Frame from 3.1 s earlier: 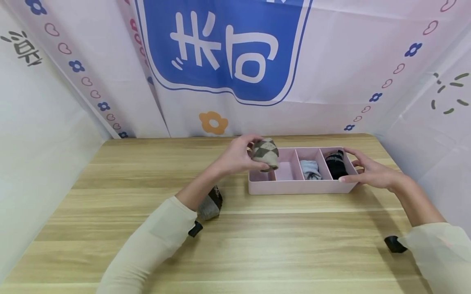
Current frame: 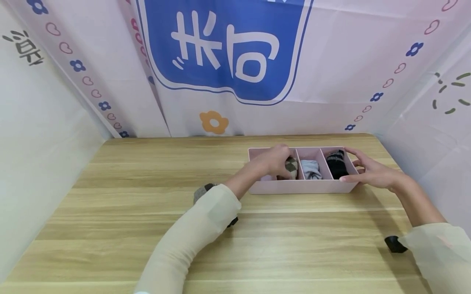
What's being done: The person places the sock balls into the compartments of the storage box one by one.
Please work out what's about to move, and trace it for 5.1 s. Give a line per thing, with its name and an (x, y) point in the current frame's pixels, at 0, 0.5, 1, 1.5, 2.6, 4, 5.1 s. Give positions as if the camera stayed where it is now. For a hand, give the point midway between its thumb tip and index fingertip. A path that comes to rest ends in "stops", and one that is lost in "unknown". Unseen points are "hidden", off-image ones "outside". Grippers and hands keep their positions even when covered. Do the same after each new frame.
left hand: (285, 171) (284, 168) (264, 164) (234, 168) (205, 190) (206, 198) (207, 193)

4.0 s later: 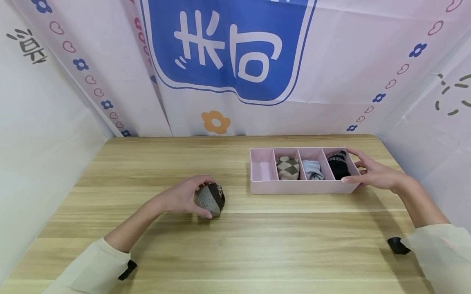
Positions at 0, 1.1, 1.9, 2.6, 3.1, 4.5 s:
gray and dark brown sock ball: (210, 199) (211, 195) (223, 184) (232, 176) (236, 170) (261, 156)
left hand: (207, 198) (209, 193) (220, 184) (229, 177) (232, 170) (258, 156)

